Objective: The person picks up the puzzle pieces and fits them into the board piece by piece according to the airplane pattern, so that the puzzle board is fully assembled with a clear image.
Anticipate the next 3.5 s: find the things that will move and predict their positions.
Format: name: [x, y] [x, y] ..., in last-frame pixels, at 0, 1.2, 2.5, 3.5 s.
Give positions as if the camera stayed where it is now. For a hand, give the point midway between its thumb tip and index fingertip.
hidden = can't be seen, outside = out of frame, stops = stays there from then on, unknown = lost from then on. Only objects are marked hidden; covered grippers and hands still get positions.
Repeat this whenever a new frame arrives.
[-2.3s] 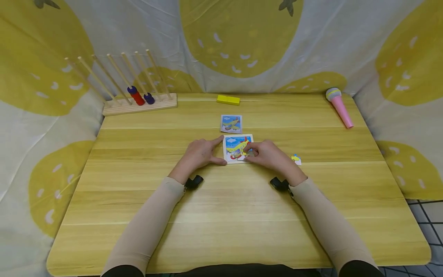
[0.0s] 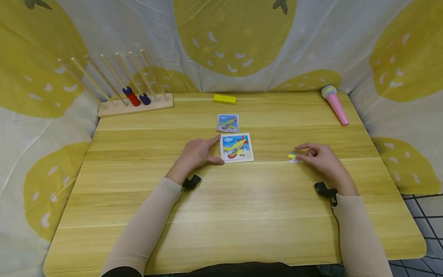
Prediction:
yellow, blue and white puzzle piece: [293, 158] [268, 156] [246, 155] [244, 153]
right hand: [292, 154] [267, 159] [244, 156] [240, 155]

